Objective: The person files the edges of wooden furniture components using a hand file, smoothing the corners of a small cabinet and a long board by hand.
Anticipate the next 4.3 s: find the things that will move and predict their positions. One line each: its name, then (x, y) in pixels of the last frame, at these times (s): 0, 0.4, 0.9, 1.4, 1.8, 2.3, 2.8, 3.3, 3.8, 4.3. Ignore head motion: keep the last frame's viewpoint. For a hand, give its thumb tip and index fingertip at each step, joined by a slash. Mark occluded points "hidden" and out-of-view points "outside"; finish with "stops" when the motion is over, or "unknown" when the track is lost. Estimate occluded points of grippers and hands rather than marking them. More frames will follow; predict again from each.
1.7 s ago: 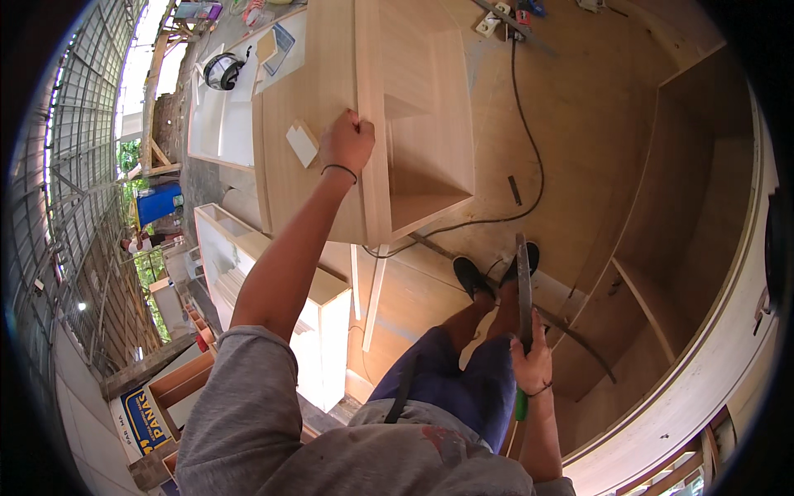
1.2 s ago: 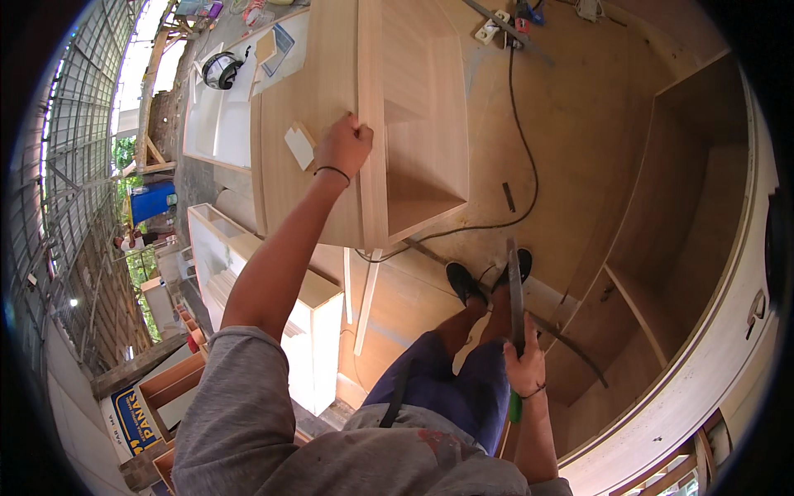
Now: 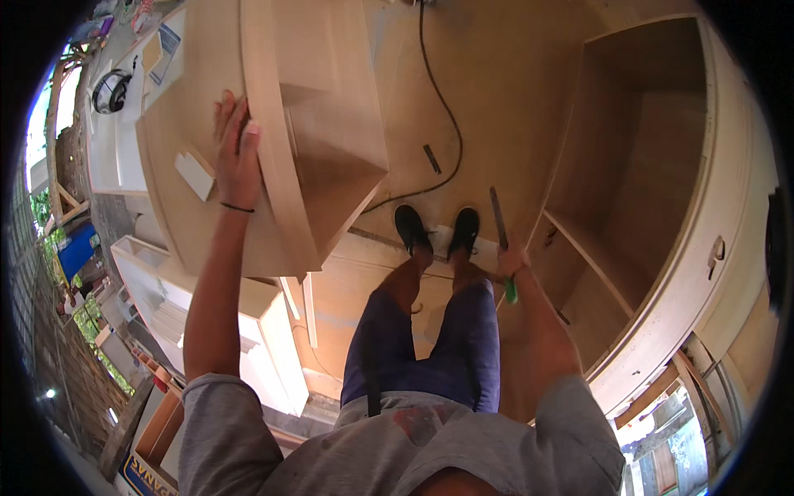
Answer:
long metal hand file with green handle: (502, 241) (492, 167) (486, 152) (470, 164) (450, 180) (404, 217) stops
left hand: (252, 125)/(245, 100) (192, 133)/(195, 112) (187, 134)/(212, 97) (240, 142)/(224, 104) (249, 129)/(239, 91) (249, 114)/(246, 73) (257, 129)/(242, 92) (256, 137)/(240, 99) (262, 125)/(250, 86) (253, 126)/(238, 91)
right hand: (500, 247)/(507, 232) (492, 193)/(493, 174) (490, 182)/(493, 167) (443, 108)/(440, 82) (304, 180)/(287, 143) (308, 214)/(296, 189) (335, 240)/(312, 227) (273, 75)/(258, 82) (279, 60)/(262, 58) (301, 156)/(266, 168)

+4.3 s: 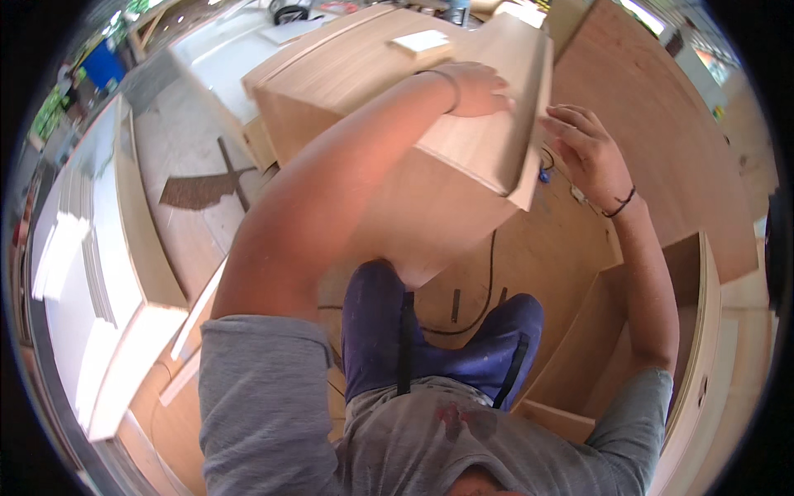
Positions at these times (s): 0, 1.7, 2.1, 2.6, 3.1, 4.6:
long metal hand file with green handle: (502, 298) (502, 298) (554, 319) (519, 324) (639, 207) (426, 72)
left hand: (512, 105)/(501, 85) (452, 192)/(462, 148) (402, 157)/(408, 116) (418, 176)/(432, 133) (489, 201)/(491, 162) (249, 79)/(239, 75)
right hand: (564, 143)/(548, 120) (488, 349)/(489, 352) (479, 373)/(484, 369) (468, 352)/(470, 358) (615, 256)/(606, 261) (384, 38)/(426, 31)

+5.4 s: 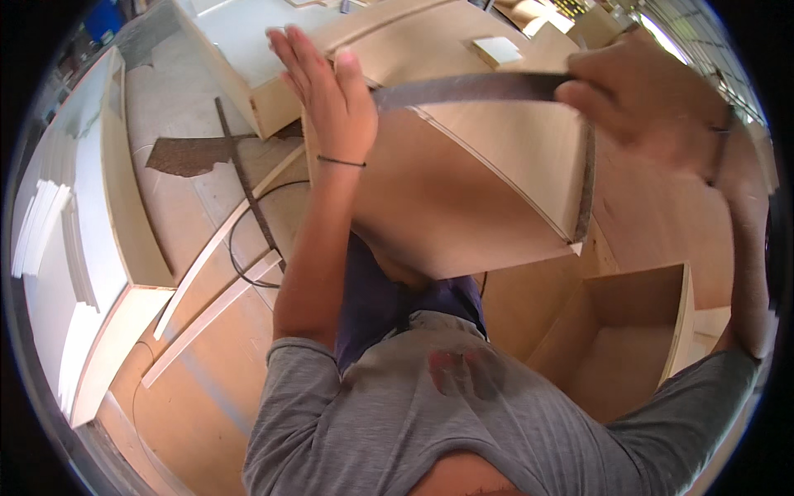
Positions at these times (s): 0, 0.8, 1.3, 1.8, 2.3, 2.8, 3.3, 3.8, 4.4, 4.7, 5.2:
long metal hand file with green handle: (502, 87) (502, 150) (525, 166) (553, 171) (552, 191) (537, 186) (542, 190) (588, 213) (579, 217) (576, 217) (562, 226)
left hand: (348, 57)/(289, 35) (395, 123)/(342, 83) (436, 140)/(378, 92) (457, 155)/(407, 99) (477, 173)/(429, 118) (468, 192)/(429, 147) (483, 215)/(443, 159) (551, 257)/(541, 181) (549, 254)/(531, 192) (545, 253)/(531, 192) (541, 248)/(538, 196)
right hand: (556, 100)/(577, 95) (581, 172)/(606, 171) (615, 196)/(633, 197) (629, 213)/(647, 211) (641, 231)/(656, 228) (629, 227)/(642, 223) (643, 247)/(650, 233) (670, 263)/(666, 226) (652, 271)/(653, 228) (648, 272)/(650, 232) (637, 285)/(645, 246)

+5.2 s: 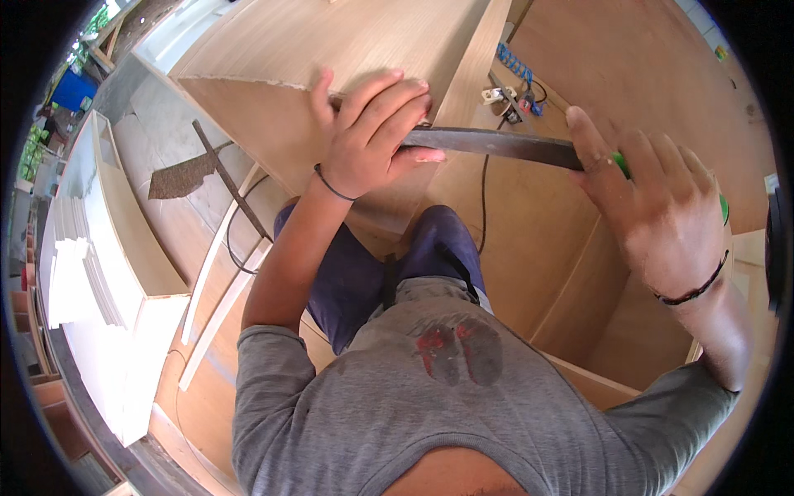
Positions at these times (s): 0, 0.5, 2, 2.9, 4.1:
long metal hand file with green handle: (536, 148) (537, 153) (526, 157) (531, 157) (554, 170)
left hand: (446, 161)/(421, 103) (441, 157)/(423, 111) (433, 152)/(413, 112) (432, 160)/(415, 109) (435, 119)/(425, 113)
right hand: (603, 183)/(580, 113) (598, 183)/(575, 115) (587, 188)/(589, 141) (592, 190)/(588, 133) (615, 201)/(613, 148)

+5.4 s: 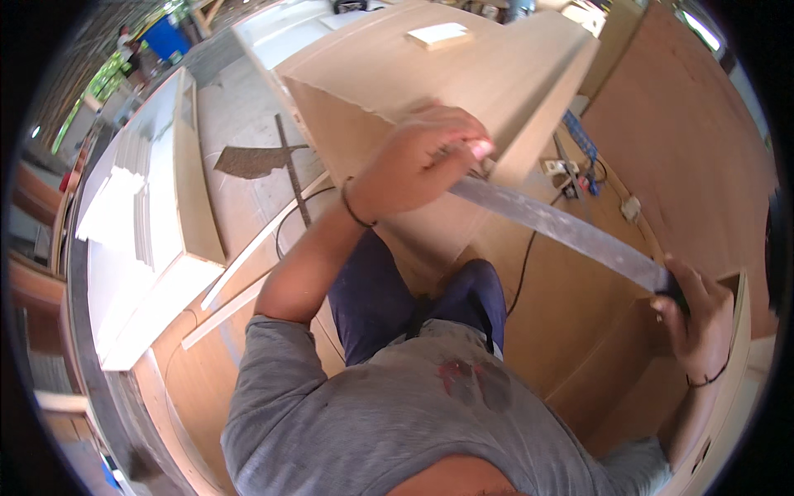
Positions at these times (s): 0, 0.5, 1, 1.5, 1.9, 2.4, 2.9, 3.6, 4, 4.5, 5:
long metal hand file with green handle: (595, 244) (658, 181) (483, 59) (352, 20) (331, 54) (313, 55) (328, 66) (333, 66) (367, 35) (656, 108) (601, 177)
left hand: (478, 147)/(482, 149) (504, 169)/(511, 157) (467, 191)/(458, 175) (387, 117)/(343, 95) (394, 131)/(349, 114) unknown
right hand: (651, 299)/(670, 256) (703, 281)/(702, 259) (577, 19)/outside outside (310, 20)/outside (310, 27)/outside (314, 30)/(309, 3) (346, 27)/(343, 1) (403, 12)/outside (652, 130)/(649, 125) (604, 248)/(587, 243)

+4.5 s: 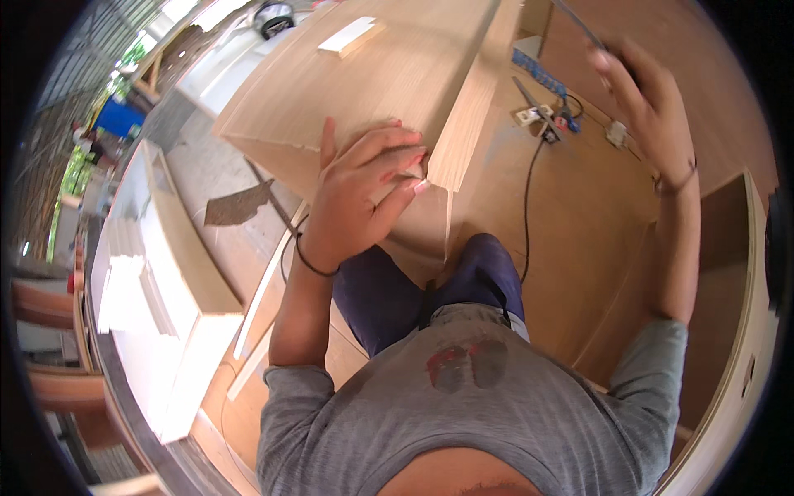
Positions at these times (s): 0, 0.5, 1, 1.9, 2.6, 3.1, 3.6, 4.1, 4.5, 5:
long metal hand file with green handle: (586, 31) (555, 123) (464, 172) (490, 156) (532, 159) (545, 169) (532, 125) (574, 110) (639, 247) (633, 136)
left hand: (407, 184)/(413, 162) (407, 183)/(400, 172) (361, 128)/(349, 115) (412, 131)/(359, 86) (421, 173)/(422, 178) (407, 182)/(412, 166) (363, 100)/(356, 68) (403, 128)/(399, 84) (397, 150)/(392, 112) (403, 193)/(397, 156)
right hand: (588, 59)/(585, 53) (580, 197)/(563, 196) (524, 244)/(513, 250) (531, 239)/(531, 251) (562, 254)/(545, 265) (567, 267)/(545, 273) (557, 220)/(533, 227) (586, 170)/(573, 194) (653, 295)/(641, 312) (650, 153)/(639, 163)

